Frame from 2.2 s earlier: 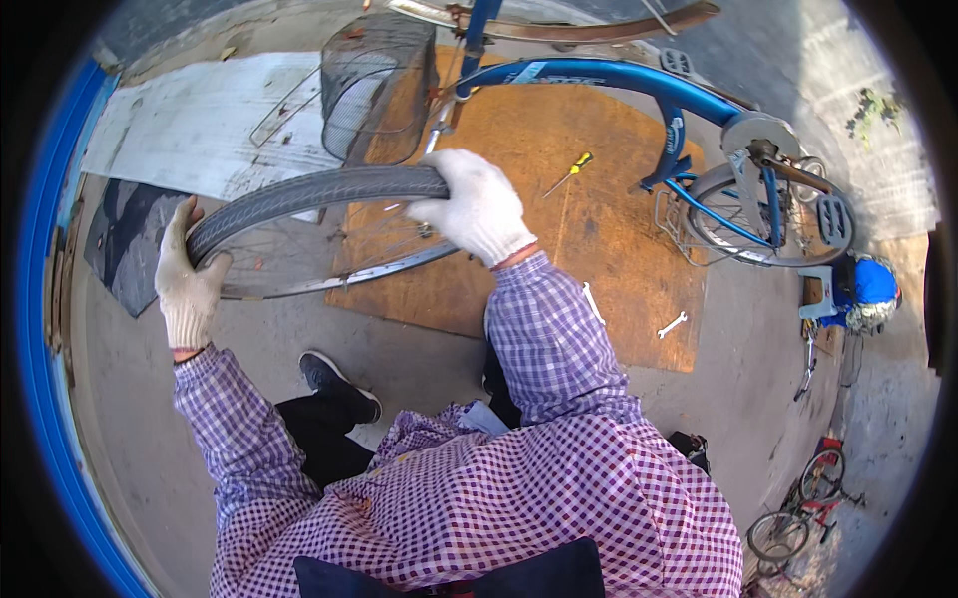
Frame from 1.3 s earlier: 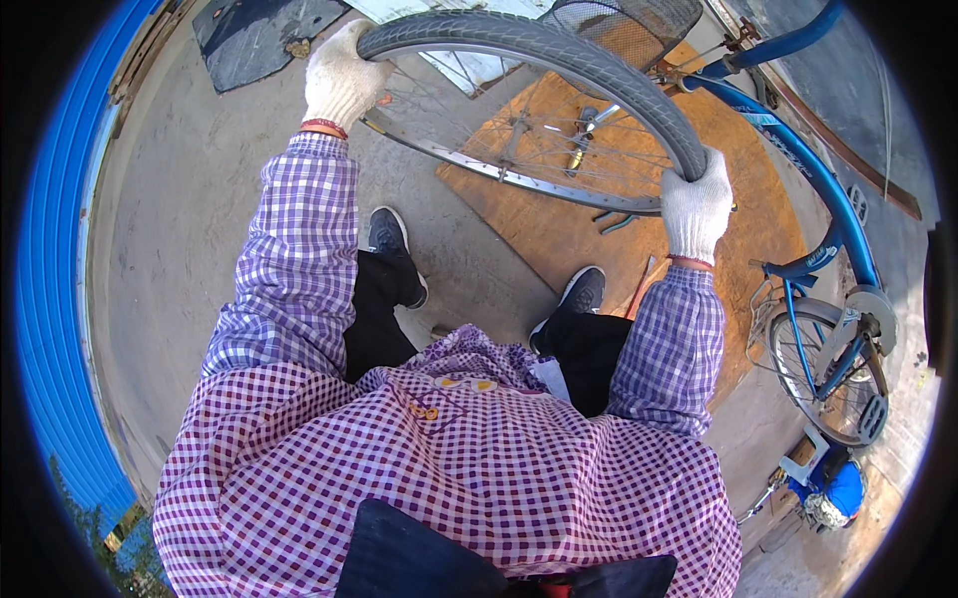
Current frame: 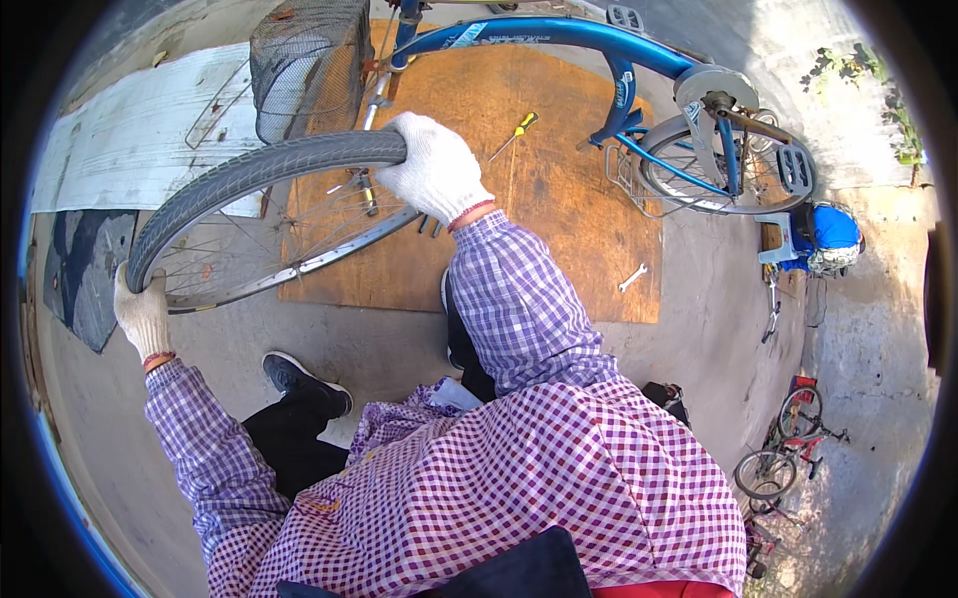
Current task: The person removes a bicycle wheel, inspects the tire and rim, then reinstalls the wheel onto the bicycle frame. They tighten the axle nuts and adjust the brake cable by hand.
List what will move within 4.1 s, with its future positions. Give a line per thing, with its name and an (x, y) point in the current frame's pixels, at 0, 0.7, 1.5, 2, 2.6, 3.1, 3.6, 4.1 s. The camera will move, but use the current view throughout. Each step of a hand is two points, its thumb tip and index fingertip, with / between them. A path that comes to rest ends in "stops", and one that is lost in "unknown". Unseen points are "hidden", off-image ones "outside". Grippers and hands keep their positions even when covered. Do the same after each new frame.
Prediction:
bicycle wheel with gray tire: (281, 224) (292, 218) (311, 214) (305, 213) (292, 217) (290, 219) (295, 214) (282, 225)
right hand: (381, 169)/(392, 141) (403, 162)/(404, 143) (420, 162)/(421, 143) (418, 162)/(413, 140) (406, 163)/(402, 143) (402, 162)/(394, 142) (411, 166)/(413, 145) (392, 159)/(399, 152)

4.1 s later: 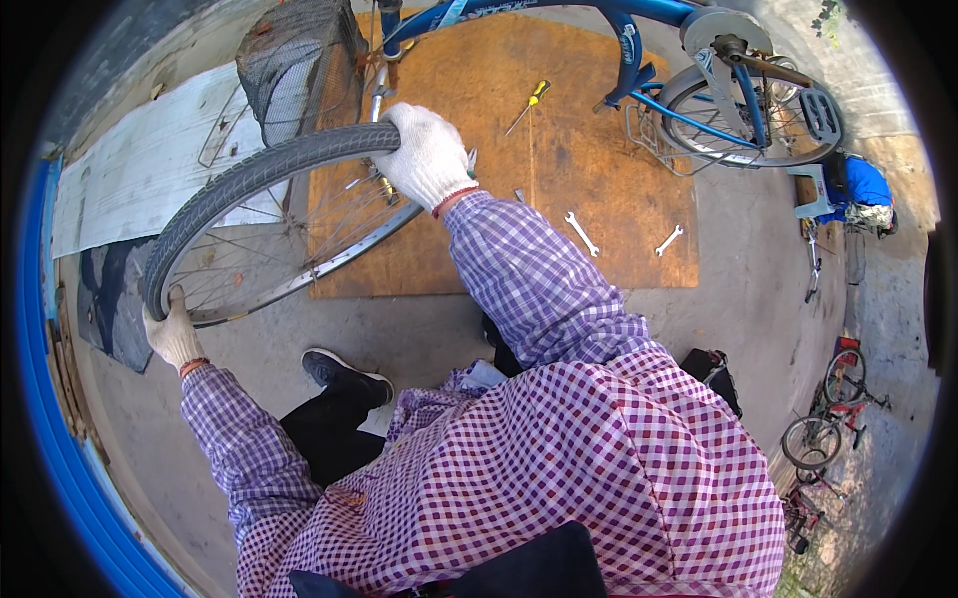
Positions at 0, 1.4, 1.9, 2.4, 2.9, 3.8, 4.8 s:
bicycle wheel with gray tire: (287, 227) (245, 277) (238, 294) (233, 302) (240, 308) (192, 265) (193, 283)
left hand: (175, 287)/(159, 289) (162, 321)/(150, 324) (161, 324)/(148, 325) (160, 332)/(146, 331) (163, 332)/(150, 332) (127, 312)/(116, 311) (127, 339)/(116, 336)
right hand: (379, 144)/(386, 135) (320, 202)/(341, 173) (310, 216)/(332, 187) (308, 224)/(329, 193) (310, 230)/(332, 202) (283, 170)/(305, 143) (293, 189)/(320, 163)

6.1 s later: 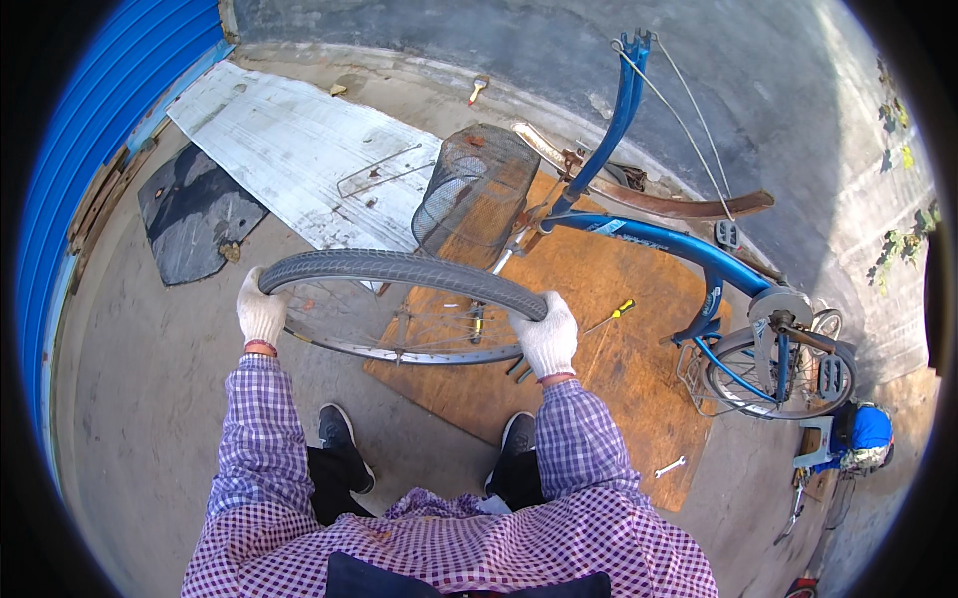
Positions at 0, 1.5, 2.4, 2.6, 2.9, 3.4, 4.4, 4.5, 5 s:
bicycle wheel with gray tire: (403, 311) (408, 308) (385, 331) (386, 333) (384, 334) (385, 335) (387, 335) (387, 334) (395, 332)
left hand: (286, 282)/(272, 273) (285, 280)/(272, 268) (297, 296)/(280, 286) (296, 300)/(276, 288) (298, 303)/(279, 289) (301, 304)/(283, 292) (303, 302)/(287, 291) stops
right hand: (516, 310)/(533, 306) (517, 308)/(535, 304) (489, 325)/(508, 316) (486, 330)/(507, 320) (482, 332)/(503, 320) (480, 331)/(502, 315) (490, 331)/(503, 320) (489, 331)/(502, 320) (495, 322)/(513, 311)

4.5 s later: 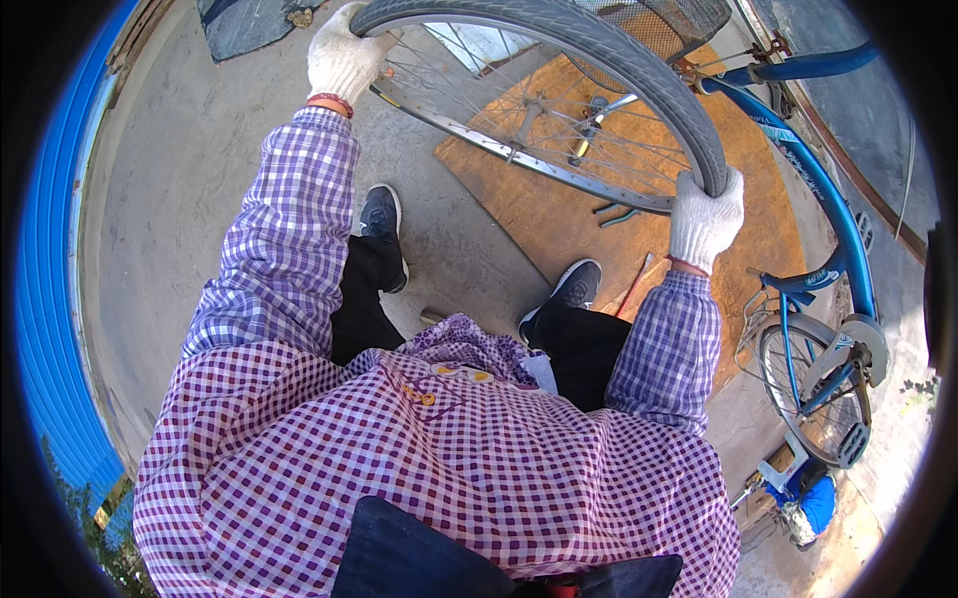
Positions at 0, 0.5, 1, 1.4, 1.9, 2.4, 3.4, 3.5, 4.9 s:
bicycle wheel with gray tire: (534, 106) (553, 107) (553, 108) (554, 106) (559, 105) (559, 105) (564, 103) stops
left hand: (396, 31)/(371, 14) (407, 25)/(375, 6) (408, 26)/(378, 12) (410, 28)/(383, 12) (412, 25)/(382, 7) stops
right hand: (687, 171)/(708, 166) (701, 164)/(726, 163) (700, 164)/(722, 167) (701, 164)/(721, 167) (704, 162)/(727, 165) (702, 163)/(723, 165) (703, 163)/(730, 164) (701, 165)/(727, 165) (703, 162)/(722, 170)

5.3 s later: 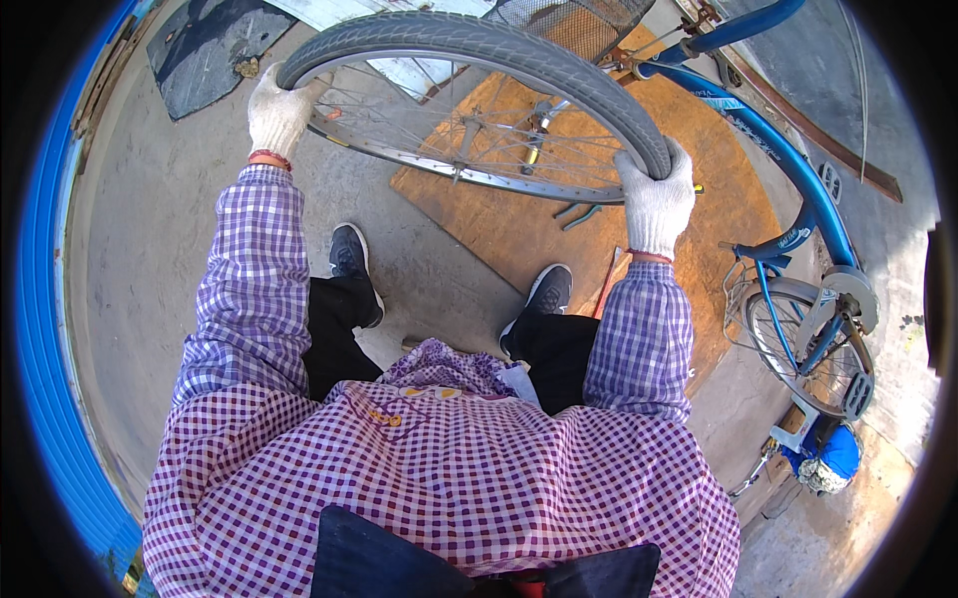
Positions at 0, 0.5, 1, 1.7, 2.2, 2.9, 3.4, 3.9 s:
bicycle wheel with gray tire: (472, 123) (472, 122) (478, 122) (482, 130) (480, 141) (470, 147) (467, 146) (467, 136)
left hand: (328, 74)/(301, 68) (332, 71)/(308, 67) (337, 72)/(308, 67) (344, 78)/(314, 70) (326, 116)/(315, 88) (329, 137)/(314, 120) (320, 147)/(308, 132) (309, 133)/(299, 117)
right hand: (626, 149)/(659, 143) (622, 155)/(648, 156) (628, 158)/(652, 158) (624, 167)/(649, 166) (621, 183)/(645, 171) (610, 212)/(621, 197) (605, 209)/(615, 199) (617, 208)/(627, 195)

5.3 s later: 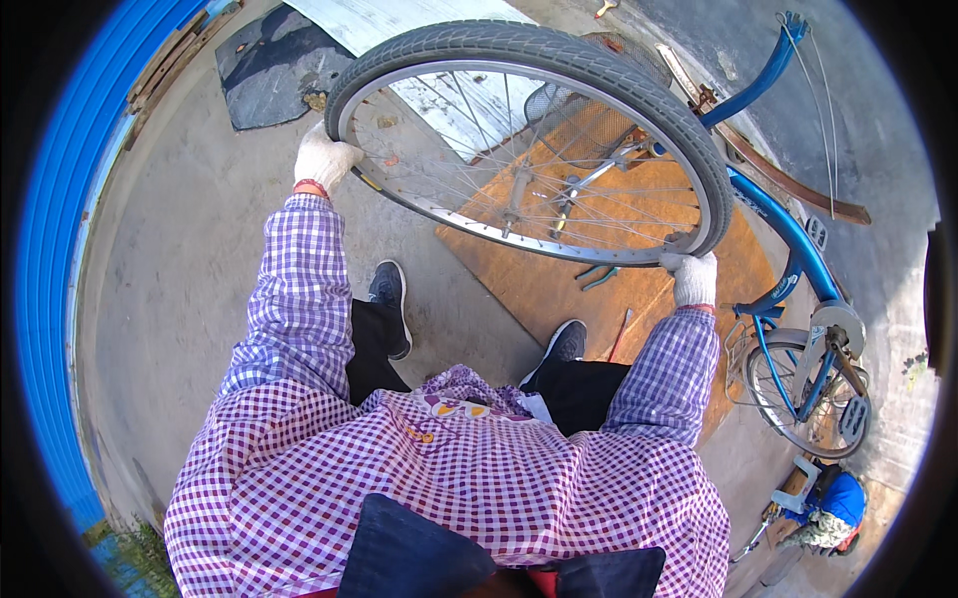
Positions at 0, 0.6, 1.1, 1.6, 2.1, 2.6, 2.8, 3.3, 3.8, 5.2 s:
bicycle wheel with gray tire: (524, 167) (541, 156) (529, 240) (533, 258) (530, 271) hidden hidden hidden hidden hidden
left hand: (361, 152)/(350, 130) (346, 144)/(335, 123) (271, 132)/(288, 113) (310, 118)/(294, 99) (336, 124)/(315, 95) unknown
right hand: (663, 256)/(673, 236) (696, 271)/(717, 246) (737, 279)/(735, 288) (734, 276)/(726, 265) (705, 292)/(716, 282) unknown

